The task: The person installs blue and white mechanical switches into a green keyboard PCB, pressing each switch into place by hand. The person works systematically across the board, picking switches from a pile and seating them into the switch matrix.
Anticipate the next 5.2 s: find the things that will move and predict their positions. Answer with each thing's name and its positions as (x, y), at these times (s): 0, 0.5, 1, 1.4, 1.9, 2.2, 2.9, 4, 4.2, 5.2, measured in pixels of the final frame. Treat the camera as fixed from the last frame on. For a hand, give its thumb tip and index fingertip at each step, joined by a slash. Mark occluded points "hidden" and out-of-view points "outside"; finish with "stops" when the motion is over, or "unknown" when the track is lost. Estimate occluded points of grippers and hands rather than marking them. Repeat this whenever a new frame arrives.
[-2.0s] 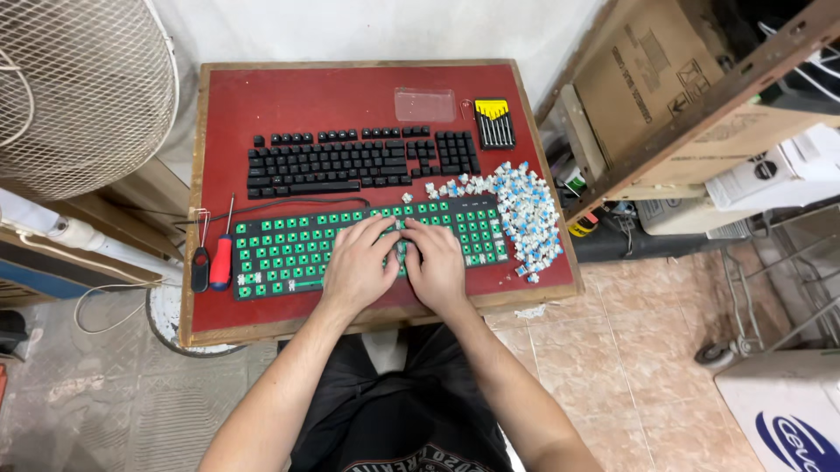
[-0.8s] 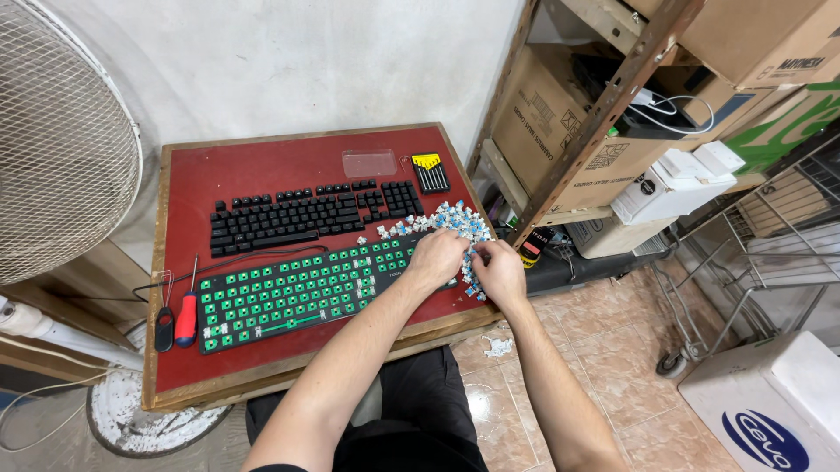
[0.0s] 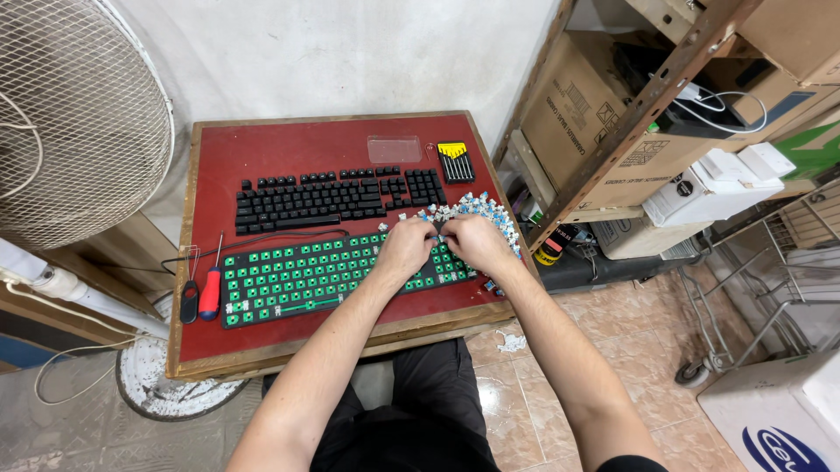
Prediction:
blue and white switch: hidden hidden hidden hidden hidden (483, 218) (466, 223) (439, 230) stops
right hand: (448, 238)/(446, 236) (444, 239)/(444, 237) (444, 238)/(442, 237) (452, 240)/(444, 239) (464, 237)/(445, 231) (493, 226)/(485, 220) (474, 235)/(467, 224) (452, 237)/(449, 234) (451, 238)/(451, 235) (450, 214)/(451, 206)

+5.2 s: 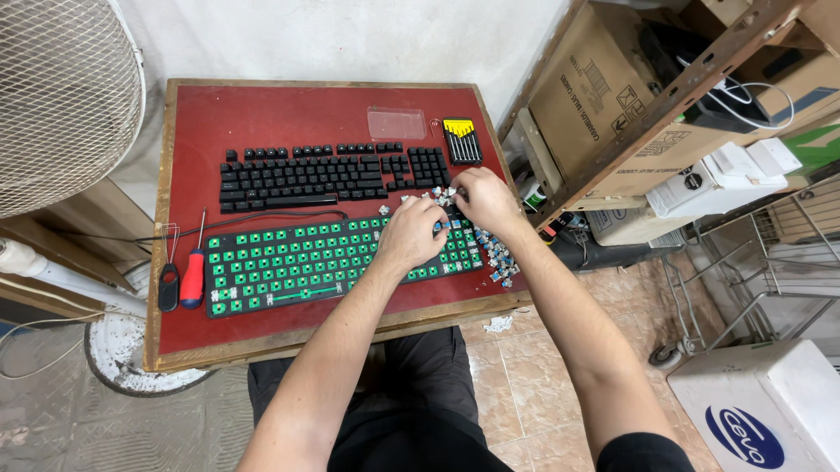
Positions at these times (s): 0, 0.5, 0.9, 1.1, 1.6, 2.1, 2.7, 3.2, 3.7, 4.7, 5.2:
blue and white switch: (453, 193) (465, 221) (465, 222) (465, 221) (468, 234) stops
blue and white switch: hidden hidden hidden hidden (484, 251) (486, 259) (469, 234) (469, 235) (458, 233) stops
blue and white switch: hidden hidden hidden hidden hidden hidden hidden hidden (504, 279) (459, 233) (459, 234)
right hand: (454, 198)/(456, 190) (470, 220)/(467, 219) (468, 222)/(469, 221) (466, 221)/(466, 221) (482, 254)/(484, 246) (486, 264)/(486, 258) (475, 235)/(471, 237) (479, 240)/(469, 238) (506, 295)/(503, 277) (464, 235)/(461, 230) (465, 235)/(463, 231)

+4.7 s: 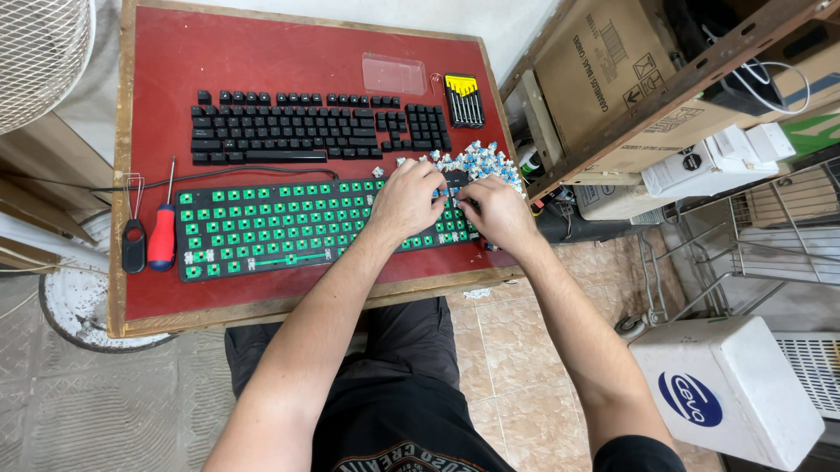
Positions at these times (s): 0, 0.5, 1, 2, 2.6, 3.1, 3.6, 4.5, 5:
blue and white switch: hidden hidden (491, 234) (483, 244) (469, 212) (460, 211) (461, 212) (468, 211) (468, 211)
blue and white switch: hidden hidden hidden hidden hidden hidden hidden (505, 243) (467, 228)
right hand: (463, 204)/(460, 199) (463, 204)/(463, 200) (490, 242)/(493, 230) (484, 251)/(484, 240) (473, 215)/(464, 206) (463, 215)/(462, 214) (465, 214)/(462, 212) (506, 252)/(507, 242) (469, 230)/(469, 222)

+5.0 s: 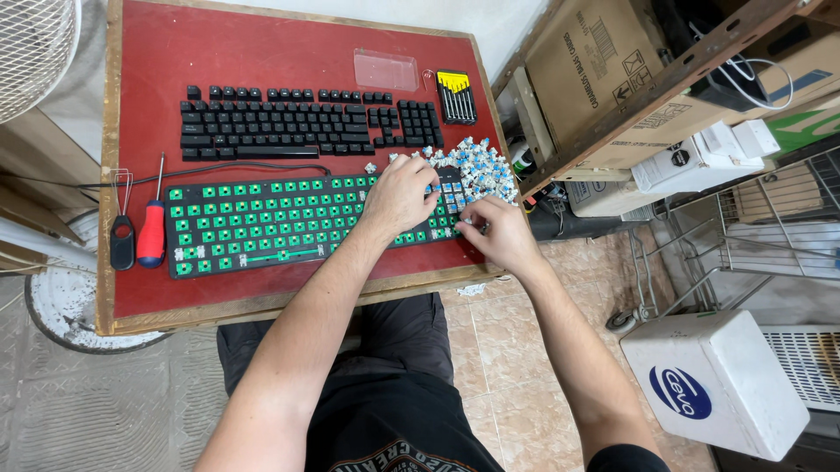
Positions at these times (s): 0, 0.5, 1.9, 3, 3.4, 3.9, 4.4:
blue and white switch: hidden hidden (474, 211) (460, 232) stops
right hand: (462, 225)/(463, 217) (460, 223)/(457, 215) (470, 209)/(470, 202) (463, 233)/(459, 228) stops

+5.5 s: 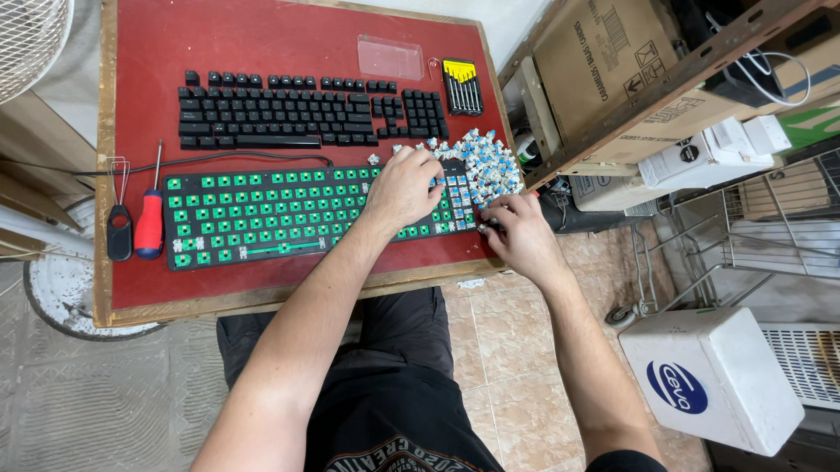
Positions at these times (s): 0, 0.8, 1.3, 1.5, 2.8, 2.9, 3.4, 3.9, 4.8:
blue and white switch: hidden hidden hidden hidden (497, 228) (489, 228) (453, 222) (443, 227) (445, 226)
right hand: (488, 230)/(488, 219) (468, 221)/(469, 211) (475, 220)/(476, 216) (476, 218)/(477, 216) (504, 232)/(500, 223) (495, 228)/(487, 221) (459, 221)/(452, 218) (448, 228)/(445, 224) (449, 230)/(450, 225)

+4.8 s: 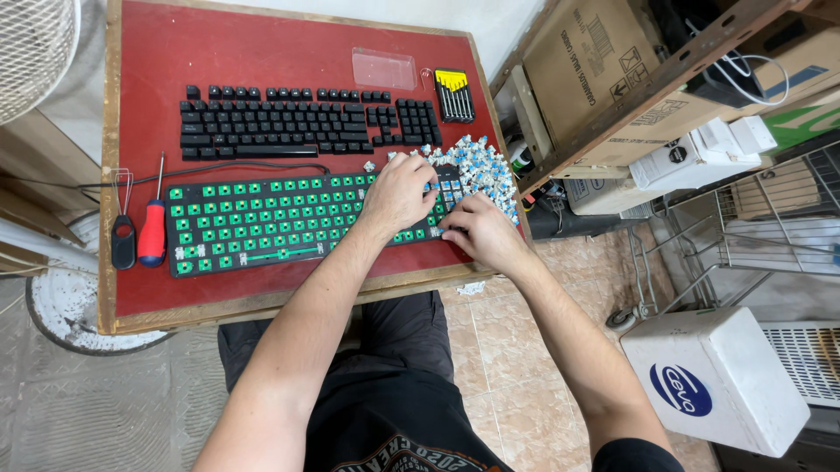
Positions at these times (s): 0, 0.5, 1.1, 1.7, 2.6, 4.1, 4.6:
left hand: (435, 193)/(430, 184) (435, 193)/(431, 183) (435, 192)/(430, 183) (435, 192)/(430, 183) (459, 217)/(470, 205) (438, 204)/(438, 201) (466, 205)/(467, 192)
right hand: (445, 234)/(445, 229) (470, 223)/(465, 215) (468, 222)/(467, 217) (467, 213)/(474, 206) (494, 219)/(494, 213) (487, 215)/(492, 202) (475, 217)/(486, 214)

